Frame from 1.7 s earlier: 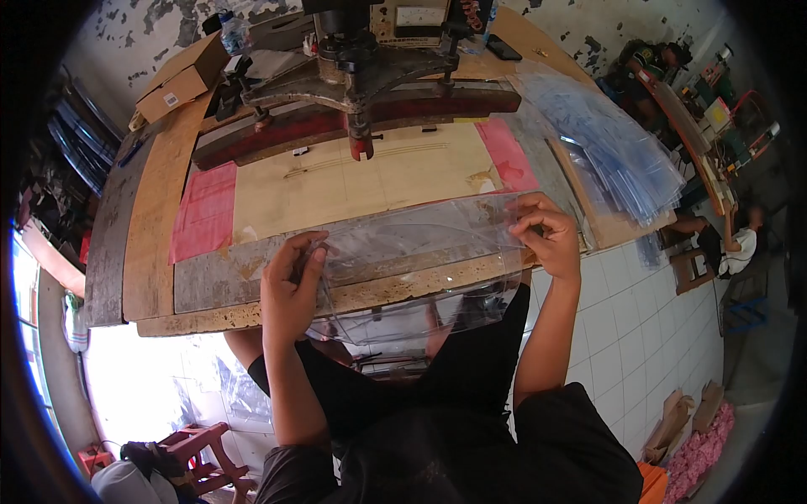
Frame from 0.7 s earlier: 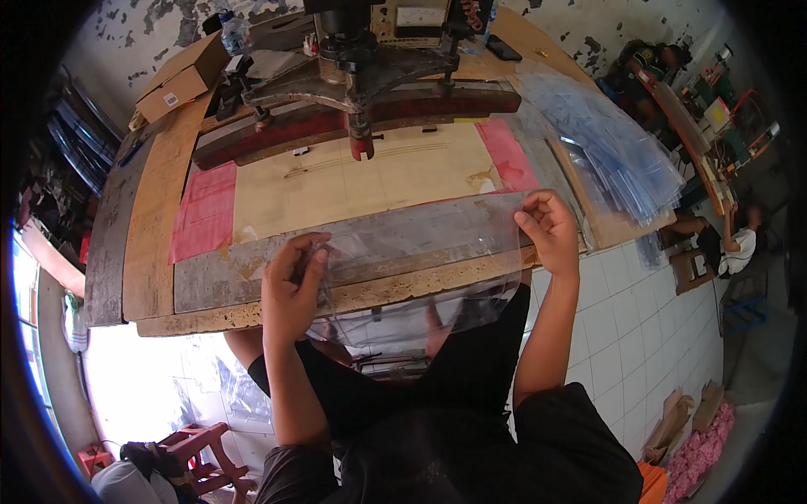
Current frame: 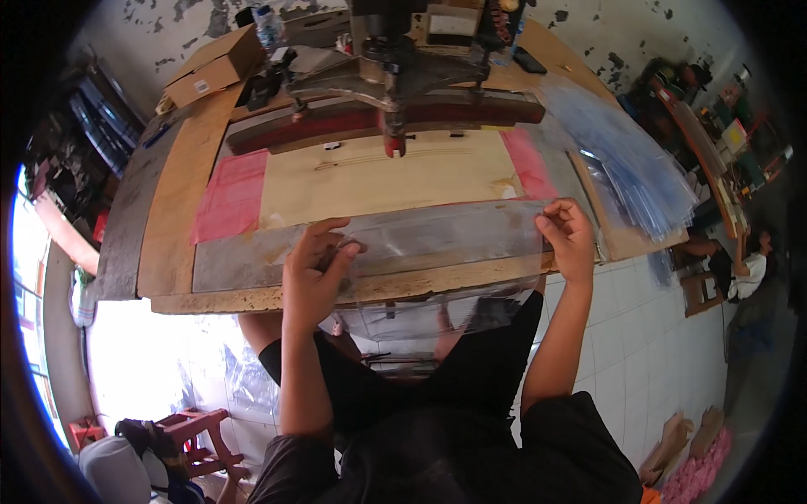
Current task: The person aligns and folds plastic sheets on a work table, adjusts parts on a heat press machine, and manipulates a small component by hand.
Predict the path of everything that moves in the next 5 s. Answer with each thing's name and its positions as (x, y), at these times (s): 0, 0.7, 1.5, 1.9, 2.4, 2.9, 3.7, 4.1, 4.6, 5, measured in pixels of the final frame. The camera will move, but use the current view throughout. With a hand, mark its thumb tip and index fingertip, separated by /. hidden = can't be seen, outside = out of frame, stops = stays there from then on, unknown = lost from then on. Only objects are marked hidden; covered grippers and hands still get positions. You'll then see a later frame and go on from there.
clear plastic sheet: (441, 267) (250, 389) (196, 432) (217, 416) (240, 378) hidden hidden hidden hidden hidden
left hand: (354, 249)/(343, 222) (156, 386)/(161, 383) (143, 414)/(142, 411) (160, 388)/(156, 385) (274, 323)/(272, 313) (304, 342)/(305, 338) (152, 195)/(135, 183) (205, 168)/(190, 159) (196, 156)/(180, 154) (185, 156)/(182, 154)
right hand: (540, 219)/(547, 210) (538, 222)/(536, 212) (531, 221)/(528, 216) (530, 220)/(526, 216) (532, 219)/(528, 216) (535, 218)/(531, 214) (528, 219)/(527, 216) (432, 316)/(430, 303) (399, 352)/(396, 350) (403, 353)/(399, 353)

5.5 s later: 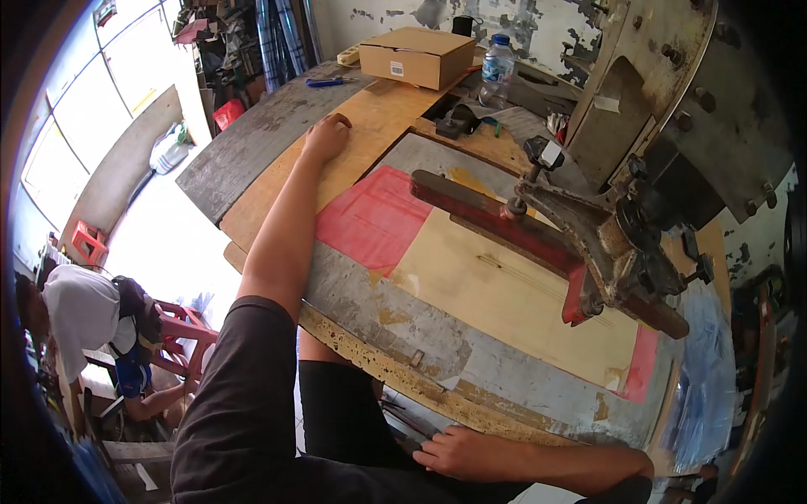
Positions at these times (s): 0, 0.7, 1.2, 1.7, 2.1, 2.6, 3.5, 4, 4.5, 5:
left hand: (344, 128)/(346, 127) (346, 129)/(348, 125) (344, 129)/(348, 125) (343, 126)/(347, 127) (334, 114)/(342, 131) (338, 110)/(343, 132) stops

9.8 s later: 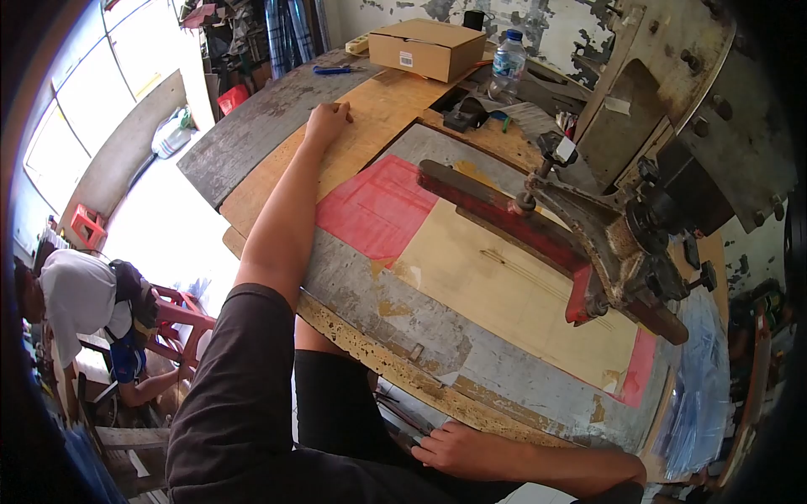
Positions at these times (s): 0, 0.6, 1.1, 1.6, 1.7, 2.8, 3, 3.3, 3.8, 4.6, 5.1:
left hand: (349, 103)/(348, 116) (349, 102)/(348, 117) (348, 101)/(348, 115) (350, 102)/(349, 115) (349, 104)/(348, 114) (341, 118)/(334, 118) (345, 118)/(338, 118) (346, 118)/(340, 113) (346, 119)/(339, 115) (352, 122)/(343, 123) (346, 118)/(345, 119)

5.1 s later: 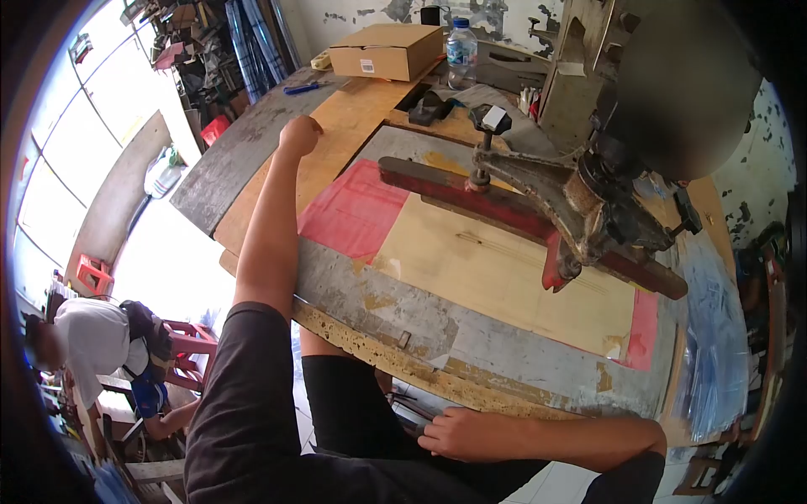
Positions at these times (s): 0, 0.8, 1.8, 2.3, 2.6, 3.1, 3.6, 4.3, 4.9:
left hand: (318, 132)/(318, 133) (322, 134)/(318, 132) (318, 135)/(315, 127) (324, 134)/(318, 133) (324, 134)/(319, 131) (324, 127)/(320, 126) (377, 72)/(371, 76) (656, 112)/(636, 107) (649, 97)/(630, 92)

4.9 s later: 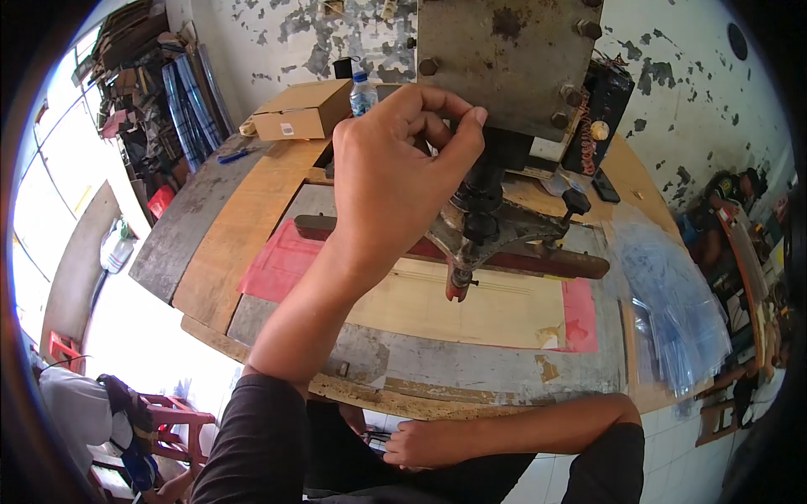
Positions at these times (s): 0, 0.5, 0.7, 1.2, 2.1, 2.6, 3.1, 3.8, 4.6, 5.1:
left hand: (469, 116)/(455, 118) (473, 118)/(444, 119) (469, 113)/(411, 101) (452, 113)/(409, 95) (477, 121)/(419, 100) (249, 120)/(244, 126) (253, 195)/(255, 191) stops

